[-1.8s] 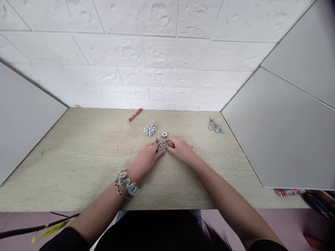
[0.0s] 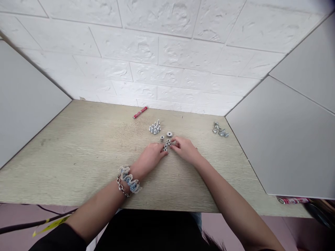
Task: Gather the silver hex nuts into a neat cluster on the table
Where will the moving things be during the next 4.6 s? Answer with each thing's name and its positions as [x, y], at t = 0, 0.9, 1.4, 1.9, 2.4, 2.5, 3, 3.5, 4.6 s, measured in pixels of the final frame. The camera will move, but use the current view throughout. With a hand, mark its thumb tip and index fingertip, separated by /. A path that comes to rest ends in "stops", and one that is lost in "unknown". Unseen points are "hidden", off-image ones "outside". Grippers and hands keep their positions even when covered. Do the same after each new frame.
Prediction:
stack of silver hex nuts: [162, 139] [162, 139] [162, 138] [163, 138] [163, 138] [164, 137] [174, 143] [177, 146] [172, 150]
right hand: [172, 147]/[169, 143] [173, 144]/[171, 141] [160, 143]/[163, 138] [161, 141]/[163, 140] [160, 140]/[162, 141] [161, 138]/[164, 140] [170, 146]/[170, 146] [172, 149]/[173, 148] [169, 154]/[168, 151]

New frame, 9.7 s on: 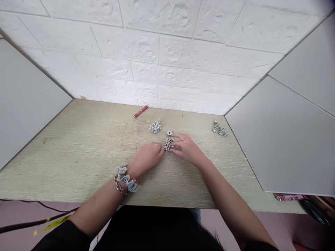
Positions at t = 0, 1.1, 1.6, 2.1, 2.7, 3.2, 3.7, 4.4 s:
stack of silver hex nuts: [174, 147] [180, 140] [180, 141] [180, 143] [175, 144] stops
left hand: [164, 148]/[159, 153] [165, 148]/[160, 152] [165, 149]/[160, 152] [164, 148]/[160, 149] [164, 149]/[160, 148] [168, 156]/[164, 148] [169, 154]/[164, 148] [169, 153]/[164, 148]
right hand: [171, 150]/[170, 148] [176, 143]/[175, 140] [176, 143]/[176, 139] [178, 145]/[177, 141] [177, 146]/[177, 145] [176, 145]/[176, 145] [173, 147]/[173, 139] [173, 148]/[170, 140]

